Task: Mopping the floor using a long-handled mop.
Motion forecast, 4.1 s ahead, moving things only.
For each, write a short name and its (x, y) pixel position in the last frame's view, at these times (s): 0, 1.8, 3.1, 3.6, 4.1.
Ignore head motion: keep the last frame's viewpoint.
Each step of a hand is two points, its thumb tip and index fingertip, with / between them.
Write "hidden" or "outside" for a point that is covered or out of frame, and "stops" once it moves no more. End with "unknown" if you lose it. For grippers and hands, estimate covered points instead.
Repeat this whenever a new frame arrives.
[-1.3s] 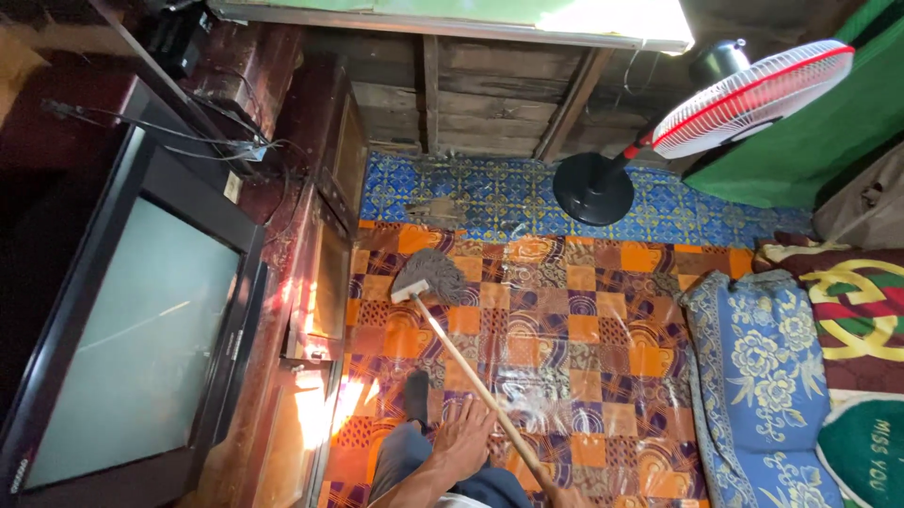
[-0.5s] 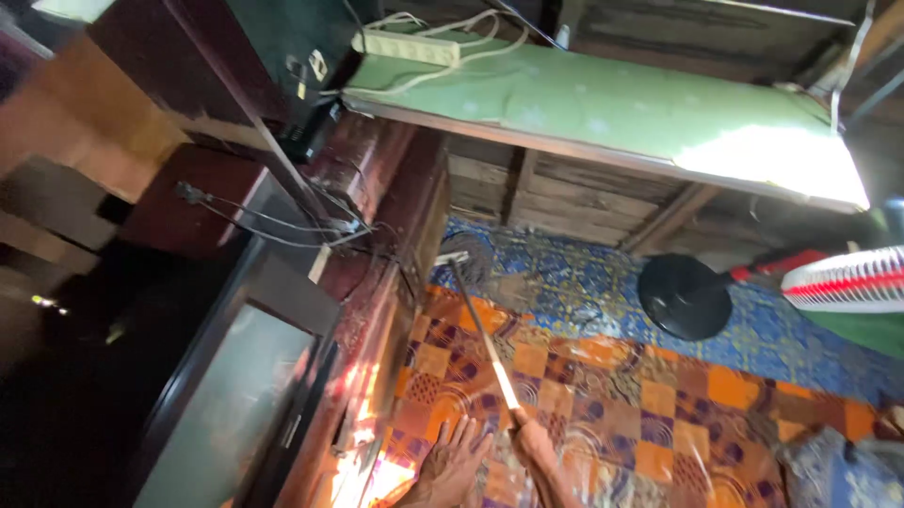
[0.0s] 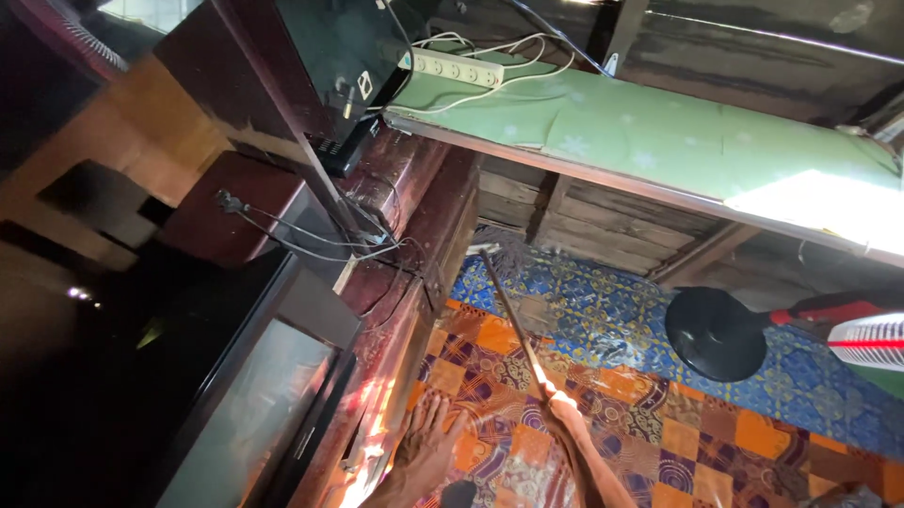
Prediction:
long-handled mop with gray string head: (513, 319) hidden (500, 484) (486, 507) outside
left hand: (451, 451)/(461, 411) outside outside outside outside

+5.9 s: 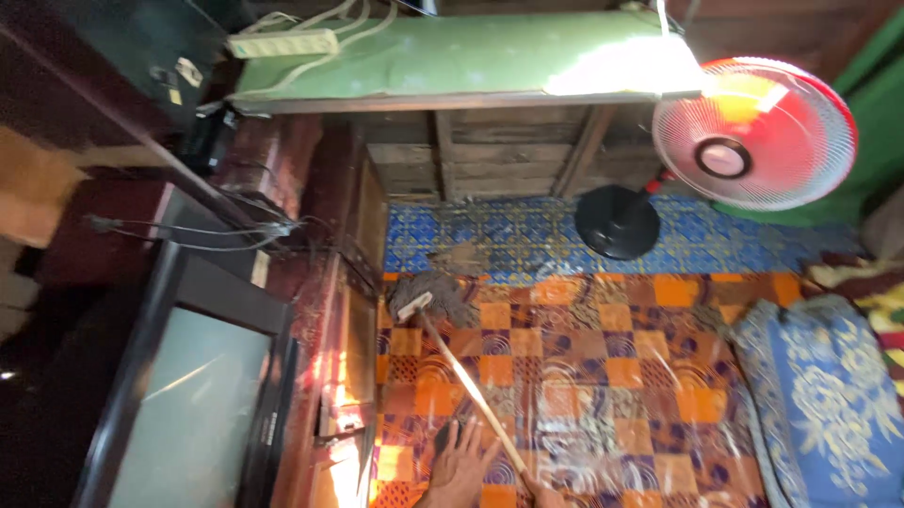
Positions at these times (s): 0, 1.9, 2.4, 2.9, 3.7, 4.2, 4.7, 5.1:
long-handled mop with gray string head: (458, 368) hidden hidden hidden (699, 371) (738, 428) (778, 486) (797, 374)
left hand: (484, 469)/(496, 434) outside outside (617, 507)/(628, 485) (684, 458)/(698, 431) outside outside (823, 457)/(844, 423)

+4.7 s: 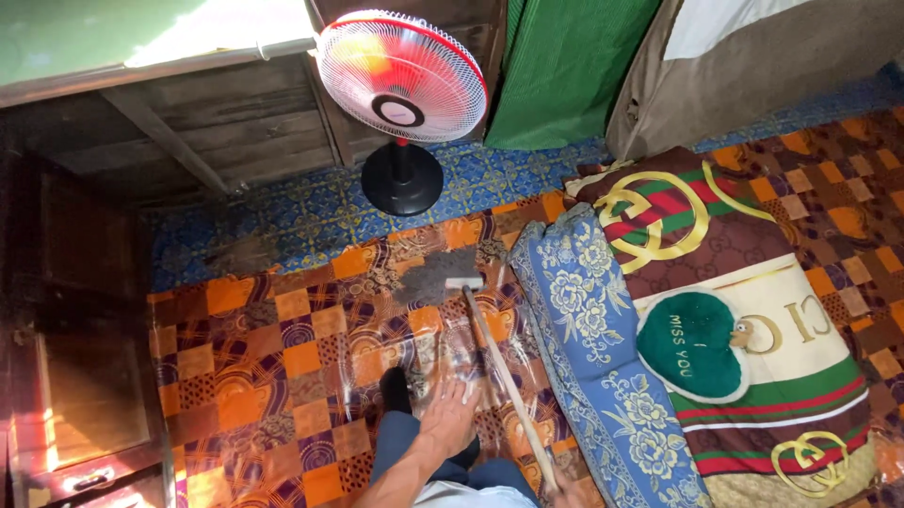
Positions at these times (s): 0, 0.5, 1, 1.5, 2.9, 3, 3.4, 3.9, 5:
long-handled mop with gray string head: (500, 364) (485, 268) (466, 243) hidden hidden hidden (491, 225) (490, 163) (448, 297)
left hand: (469, 427)/(475, 388) (449, 338)/(463, 304) (410, 294)/(429, 267) (415, 318)/(435, 294) (433, 320)/(451, 297) (433, 320)/(451, 296) (436, 278)/(452, 251) (443, 204)/(459, 179) (387, 306)/(417, 284)
right hand: (545, 474)/(546, 449) (504, 334)/(499, 329) (483, 320)/(483, 308) unknown

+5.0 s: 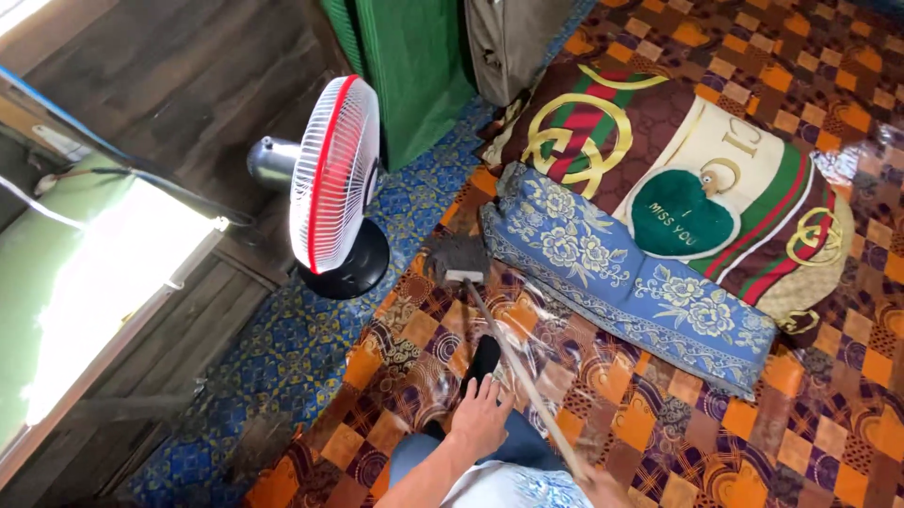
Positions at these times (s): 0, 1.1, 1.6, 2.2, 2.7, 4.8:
long-handled mop with gray string head: (511, 357) (499, 179) (501, 232) (507, 336) (505, 314) (469, 275)
left hand: (504, 436)/(509, 390) (491, 225)/(499, 199) (484, 329)/(493, 301) (501, 416)/(513, 379) (504, 392)/(516, 355) (450, 337)/(468, 310)
right hand: (584, 492)/(580, 472) (516, 206)/(516, 202) (531, 277)/(528, 278) (565, 455)/(555, 419) (542, 404)/(538, 381) (500, 373)/(497, 372)

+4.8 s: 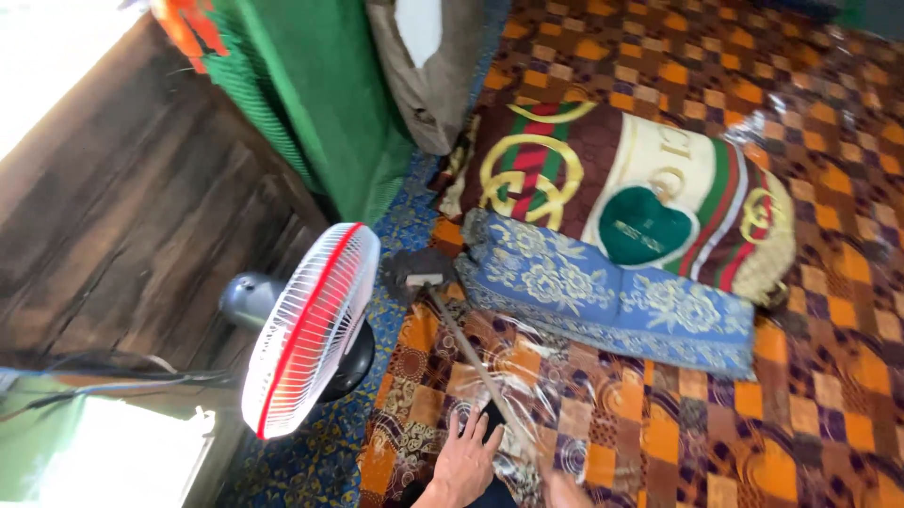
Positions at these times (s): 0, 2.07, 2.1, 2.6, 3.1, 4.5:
long-handled mop with gray string head: (473, 361) (481, 367) (482, 367) (466, 271) (465, 262) (469, 360)
left hand: (490, 463)/(499, 423) (488, 497)/(494, 437) (488, 495)/(494, 434) (468, 405)/(472, 368) (456, 399)/(458, 366) (453, 488)/(454, 432)

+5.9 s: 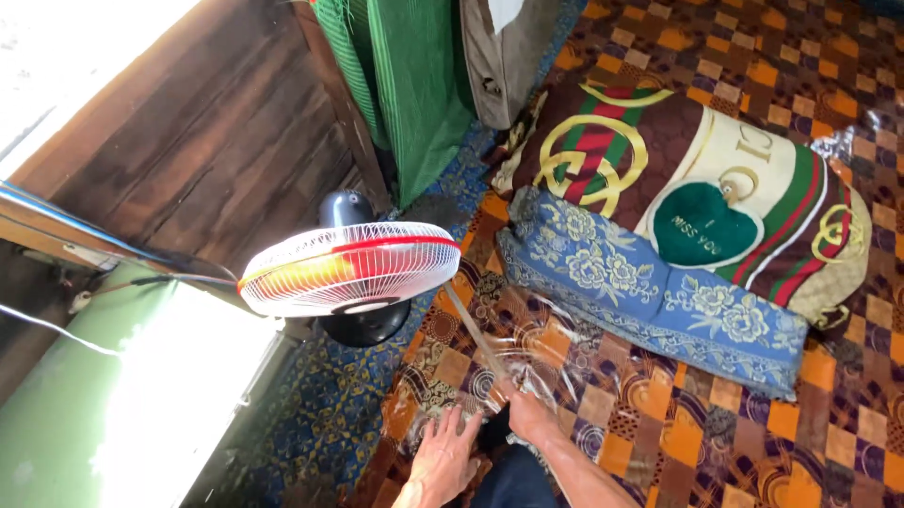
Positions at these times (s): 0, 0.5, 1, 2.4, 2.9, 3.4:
long-handled mop with gray string head: (477, 336) (523, 369) (571, 403) (561, 326) (565, 329) (569, 331)
left hand: (478, 467)/(478, 412) (519, 500)/(525, 449) outside/(573, 462) (603, 435)/(589, 386) (677, 462)/(671, 411) (624, 452)/(603, 412)

